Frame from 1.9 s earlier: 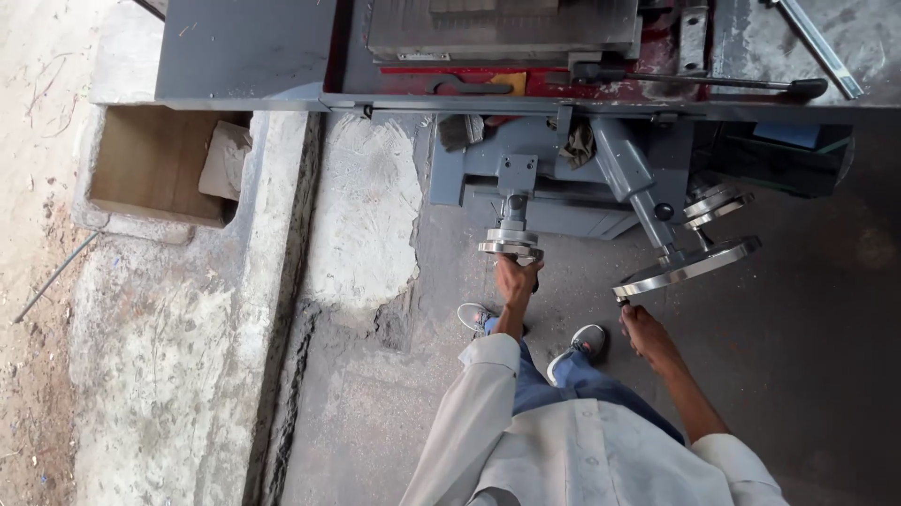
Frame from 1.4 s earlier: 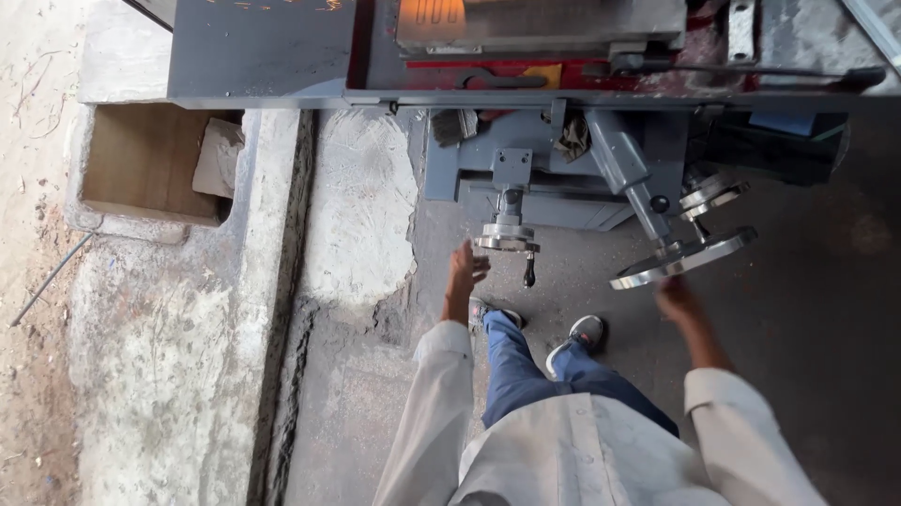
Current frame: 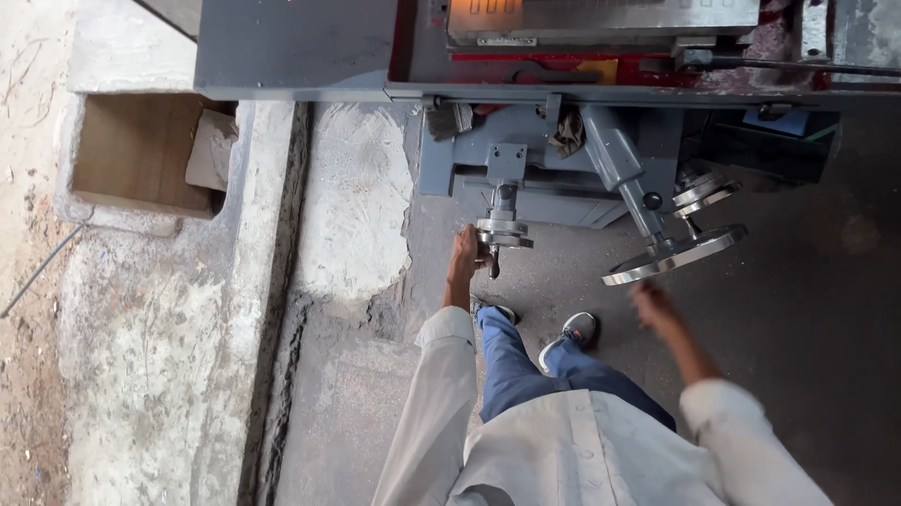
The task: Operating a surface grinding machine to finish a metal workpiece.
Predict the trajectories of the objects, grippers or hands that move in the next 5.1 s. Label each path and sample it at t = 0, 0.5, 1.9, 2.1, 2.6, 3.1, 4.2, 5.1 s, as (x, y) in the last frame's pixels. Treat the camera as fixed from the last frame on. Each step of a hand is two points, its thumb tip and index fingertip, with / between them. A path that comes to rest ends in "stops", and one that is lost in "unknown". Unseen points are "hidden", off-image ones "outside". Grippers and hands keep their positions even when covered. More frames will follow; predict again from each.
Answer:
left hand: (471, 225)/(483, 237) (472, 232)/(482, 242) (504, 240)/(482, 235) (503, 240)/(485, 234) (500, 238)/(484, 230) (528, 238)/(482, 225) (500, 230)/(505, 244) (543, 245)/(516, 242)
right hand: (641, 280)/(639, 295) (632, 292)/(626, 313) (744, 265)/(737, 294) (685, 269)/(692, 278) (707, 262)/(707, 274) (765, 243)/(750, 269) (642, 291)/(635, 317) (649, 299)/(645, 325)

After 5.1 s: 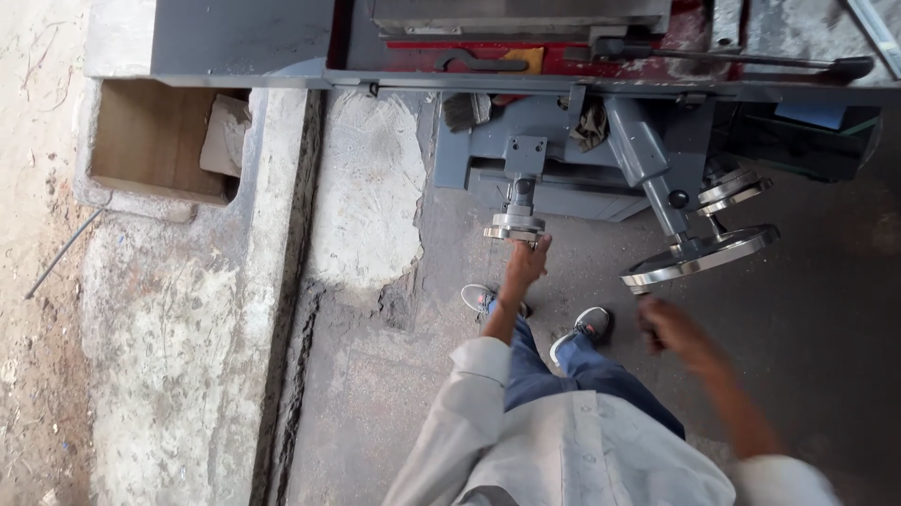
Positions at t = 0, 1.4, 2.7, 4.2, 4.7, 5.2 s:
left hand: (550, 240)/(523, 237) (549, 253)/(518, 239) (495, 231)/(494, 232) (490, 206)/(495, 231) (513, 226)/(497, 227) (512, 237)/(501, 233)
right hand: (655, 299)/(650, 325) (793, 257)/(774, 277) (691, 302)/(676, 317) (724, 281)/(711, 314) (685, 293)/(671, 317) (703, 295)/(692, 322)

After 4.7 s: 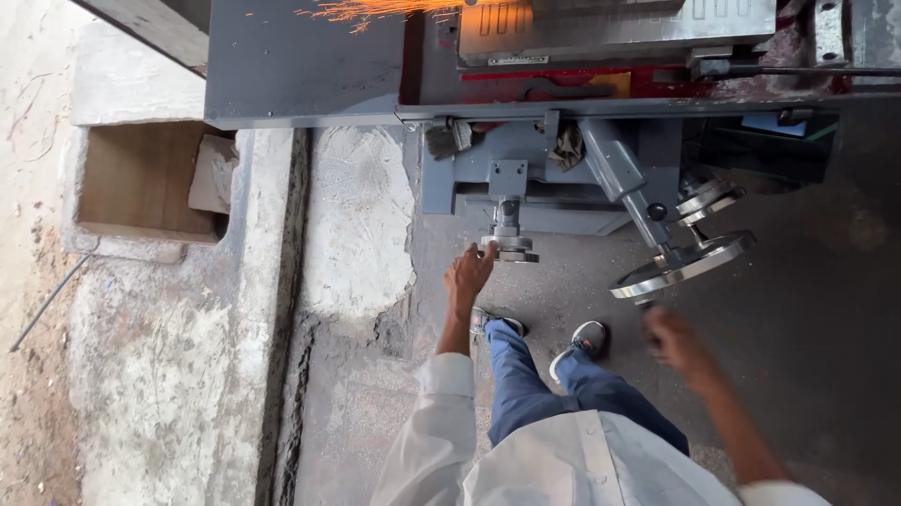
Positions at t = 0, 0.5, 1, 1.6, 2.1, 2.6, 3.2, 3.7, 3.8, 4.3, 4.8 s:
large chrome handwheel with black handle: (683, 267) (685, 274) (678, 264) (667, 267) (666, 263) (665, 269) (665, 266) (676, 268) (673, 267) (680, 268) (675, 262)
left hand: (496, 247)/(480, 248) (496, 258)/(485, 255) (503, 253)/(472, 246) (494, 255)/(477, 262) (494, 247)/(511, 262) (525, 257)/(506, 255) (533, 264)/(498, 256) (528, 274)/(520, 258) (528, 274)/(520, 258) (514, 268)/(503, 262) (452, 248)/(456, 261)
right hand: (663, 304)/(652, 328) (681, 304)/(673, 331) (693, 294)/(687, 316) (715, 265)/(714, 283) (716, 258)/(717, 275) (752, 265)/(737, 290) (682, 271)/(684, 281) (684, 276)/(684, 296) (734, 271)/(728, 284) (647, 309)/(643, 335) (635, 306)/(631, 326)

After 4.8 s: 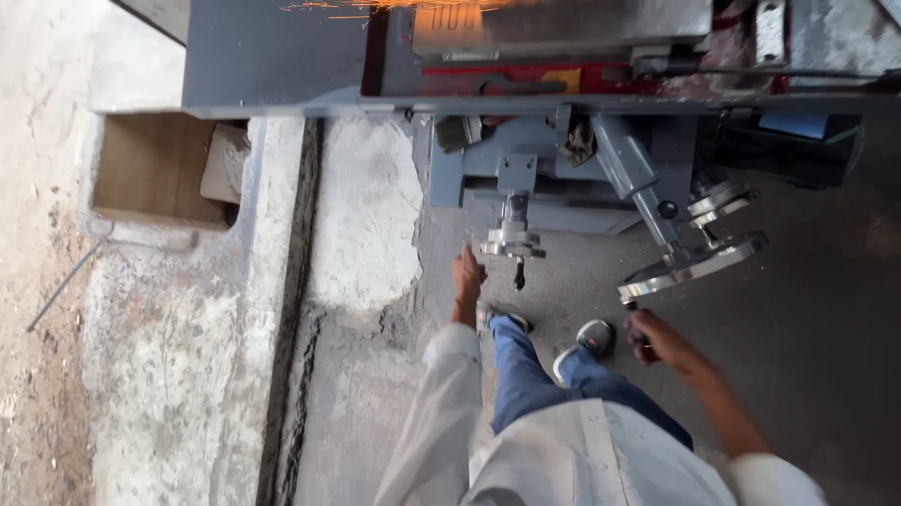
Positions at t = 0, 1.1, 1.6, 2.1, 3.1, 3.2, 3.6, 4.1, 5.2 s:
left hand: (466, 245)/(469, 259) (510, 246)/(476, 237) (503, 247)/(487, 242) (506, 243)/(491, 236) (491, 238)/(528, 260) (497, 238)/(533, 255) (521, 247)/(526, 255) (553, 251)/(514, 249) (533, 263)/(515, 254)
right hand: (649, 311)/(644, 331) (684, 311)/(671, 330) (714, 300)/(697, 318) (728, 288)/(714, 308) (749, 283)/(742, 302) (741, 276)/(744, 289) (764, 288)/(741, 309) (646, 308)/(643, 323) (638, 311)/(631, 328)

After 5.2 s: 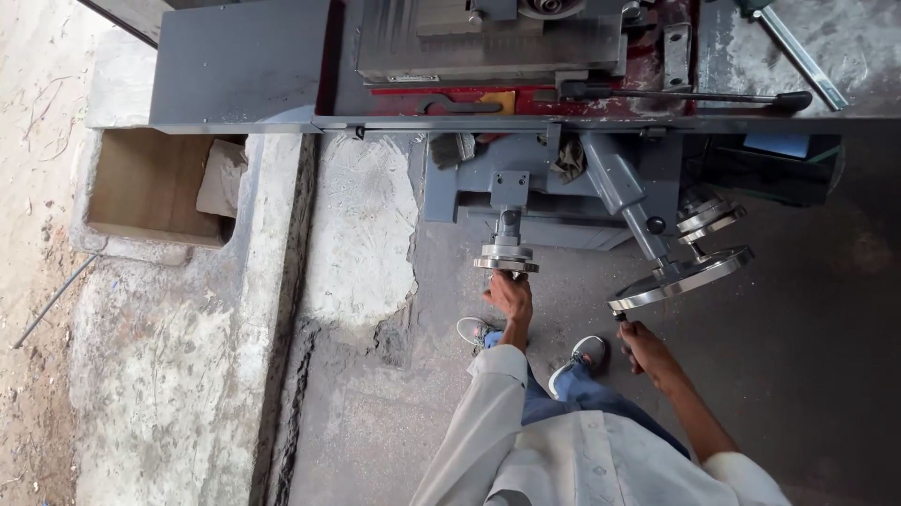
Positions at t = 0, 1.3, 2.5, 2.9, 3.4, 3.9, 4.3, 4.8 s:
left hand: (524, 276)/(507, 267) (497, 248)/(490, 250) (493, 257)/(492, 254) (542, 266)/(494, 247) (507, 259)/(518, 258) (503, 263)/(513, 262) (530, 269)/(498, 260) (455, 259)/(464, 269)
right hand: (626, 322)/(620, 339) (776, 270)/(761, 294) (743, 273)/(740, 294) (632, 311)/(629, 330) (644, 301)/(644, 328) (635, 312)/(635, 334) (773, 269)/(759, 295) (710, 274)/(715, 290)

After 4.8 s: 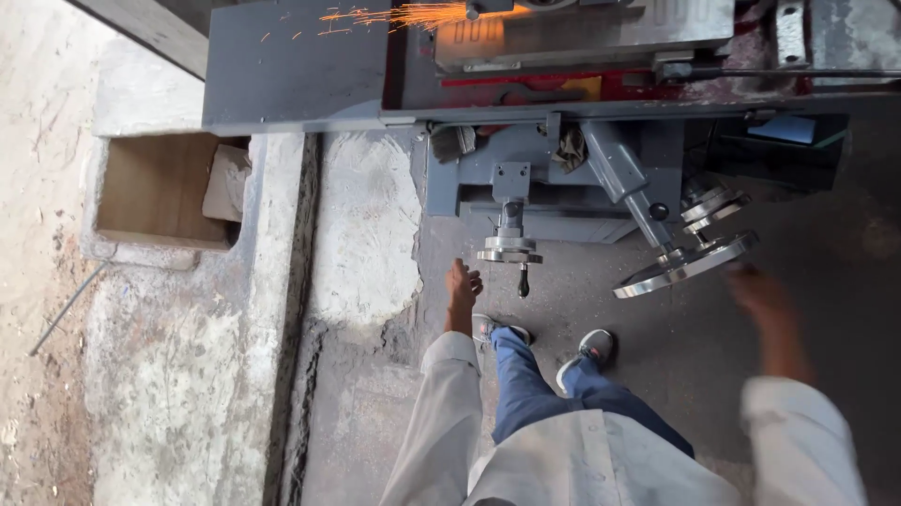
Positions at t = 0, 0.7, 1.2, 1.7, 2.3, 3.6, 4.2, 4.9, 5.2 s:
large chrome handwheel with black handle: (686, 266) (701, 272) (699, 271) (688, 262) (689, 254) (695, 271) (703, 271) (688, 267) (698, 266)
left hand: (463, 259)/(472, 268) (490, 251)/(495, 251) (499, 252)/(470, 248) (487, 245)/(499, 258) (542, 248)/(485, 242) (546, 256)/(534, 257) (505, 267)/(500, 264) (538, 267)/(531, 262) (534, 262)/(521, 256)
right hand: (721, 273)/(725, 289) (720, 306)/(711, 331) (763, 285)/(765, 310) (749, 281)/(743, 303) (787, 262)/(773, 289) (663, 315)/(657, 335) (713, 281)/(718, 294) (674, 317)/(658, 329) (795, 266)/(783, 290)

